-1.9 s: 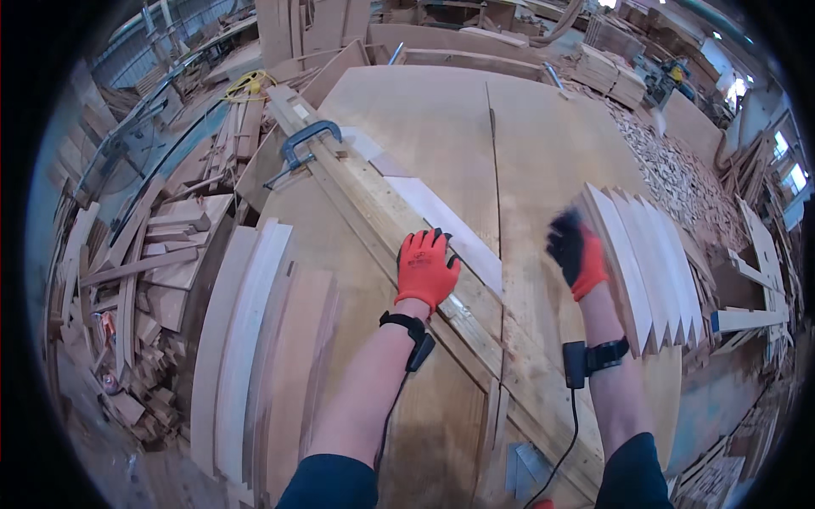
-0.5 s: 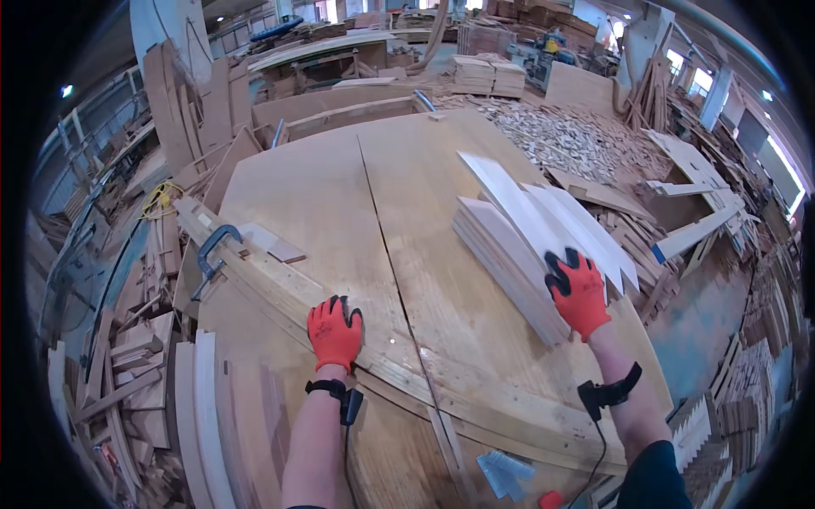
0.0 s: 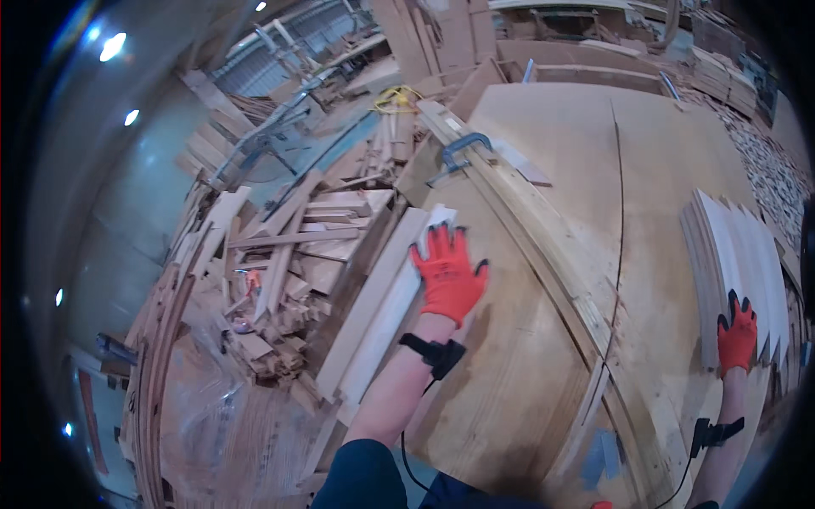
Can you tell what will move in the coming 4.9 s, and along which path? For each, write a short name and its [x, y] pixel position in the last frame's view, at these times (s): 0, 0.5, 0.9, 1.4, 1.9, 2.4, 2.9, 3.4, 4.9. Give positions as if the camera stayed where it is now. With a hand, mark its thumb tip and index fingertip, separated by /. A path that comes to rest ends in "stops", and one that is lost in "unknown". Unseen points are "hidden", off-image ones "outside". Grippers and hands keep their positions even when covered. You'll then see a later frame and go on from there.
pale grey-white wooden plank: [392, 312] [399, 290] [596, 276] [653, 334] [648, 315] [655, 249] [655, 203] [657, 188] [683, 278]
left hand: [483, 266]/[456, 229] [417, 282]/[397, 269] [580, 238]/[572, 261] [539, 298]/[521, 275] [537, 281]/[520, 258] [553, 222]/[538, 206] [565, 180]/[550, 167] [569, 167]/[554, 156] [547, 282]/[537, 260]
right hand: [724, 322]/[737, 294] [714, 323]/[729, 292] [582, 324]/[618, 286] [655, 365]/[672, 337] [650, 336]/[668, 322] [659, 268]/[672, 254] [663, 217]/[671, 205] [661, 201]/[669, 189] [671, 300]/[682, 294]

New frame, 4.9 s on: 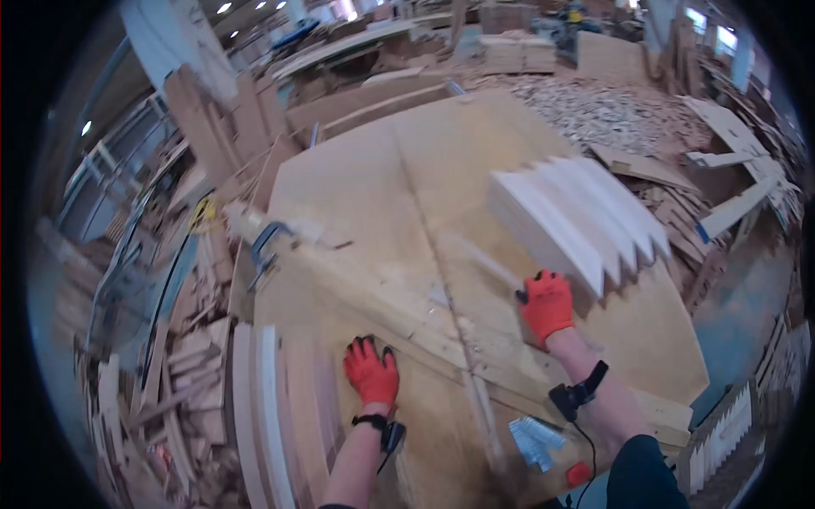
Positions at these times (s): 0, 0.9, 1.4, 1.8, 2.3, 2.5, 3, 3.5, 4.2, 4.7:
pale grey-white wooden plank: [520, 282] [525, 318] [527, 317] [493, 298] [419, 284] [409, 274] [415, 281] [412, 275] [410, 265] [402, 248]
left hand: [387, 353]/[368, 339] [467, 324]/[451, 308] [510, 255]/[471, 205] [424, 344]/[405, 320] [413, 310]/[400, 292] [415, 298]/[406, 280] [407, 297]/[396, 281] [405, 287]/[398, 273] [411, 275]/[402, 262] [403, 260]/[396, 249]
right hand: [517, 307]/[527, 295] [560, 366]/[578, 341] [562, 362]/[581, 337] [540, 343]/[549, 316] [485, 312]/[484, 289] [472, 303]/[472, 289] [475, 301]/[487, 300] [507, 334]/[511, 319] [513, 323]/[511, 310] [495, 300]/[498, 291]

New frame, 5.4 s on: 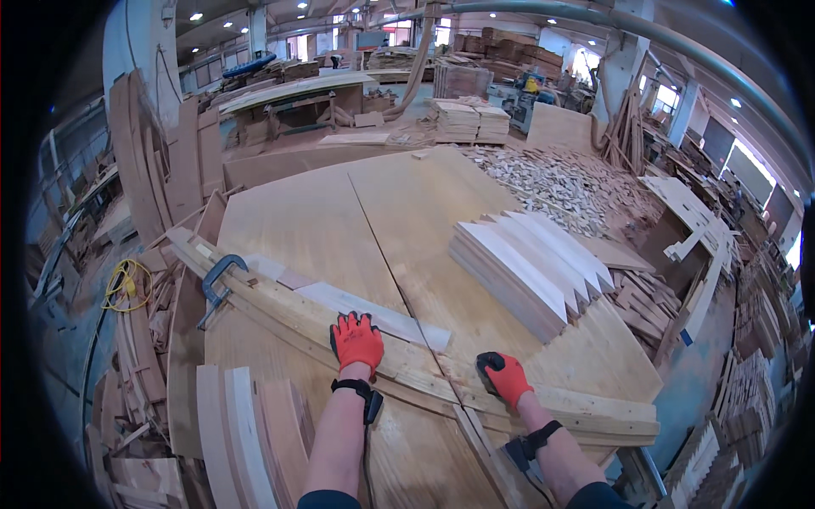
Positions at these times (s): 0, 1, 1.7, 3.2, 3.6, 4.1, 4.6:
pale grey-white wooden plank: [374, 314] [397, 414] [411, 422] [616, 344] [602, 349] [592, 351] [596, 343]
brown wooden plank: [213, 439] [213, 439] [213, 439] [213, 439] [213, 439] [213, 439] outside
left hand: [376, 330]/[365, 316] [398, 436]/[379, 422] [437, 463]/[419, 452] outside outside outside outside
right hand: [484, 367]/[485, 358] [497, 455]/[506, 435] [586, 405]/[571, 403] [649, 396]/[651, 375] [623, 413]/[633, 370] [608, 424]/[620, 378] [605, 484]/[613, 443]

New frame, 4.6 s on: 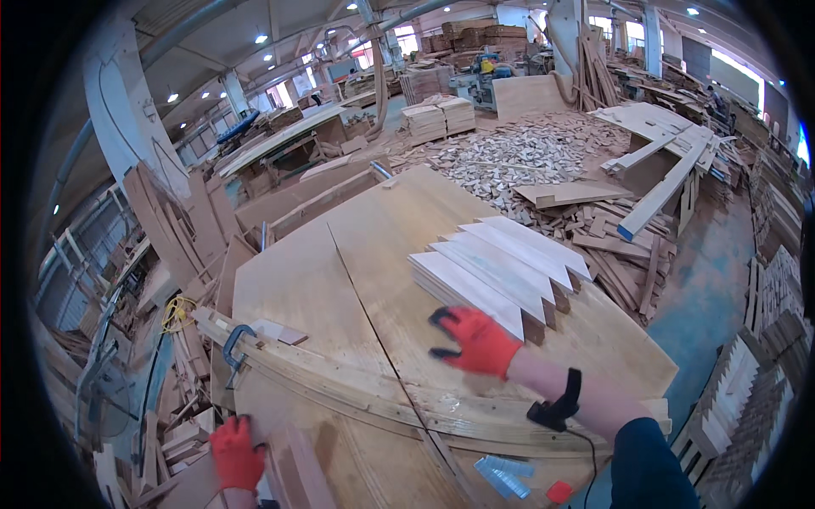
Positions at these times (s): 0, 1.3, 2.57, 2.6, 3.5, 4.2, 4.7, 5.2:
brown wooden plank: [242, 464] [453, 372] [436, 348] [435, 346] [404, 286] [407, 287] [424, 329] [457, 350]
left hand: [264, 454]/[245, 424] [352, 414]/[325, 400] [341, 396]/[319, 386] [341, 393]/[319, 383] [329, 330]/[311, 324] [331, 334]/[314, 329] [337, 377]/[316, 369] [348, 415]/[324, 404]
right hand: [432, 360]/[434, 323] [486, 394]/[488, 357] [442, 362]/[446, 344] [441, 360]/[444, 341] [414, 297]/[416, 282] [413, 302]/[418, 286] [423, 343]/[429, 325] [439, 354]/[446, 341]

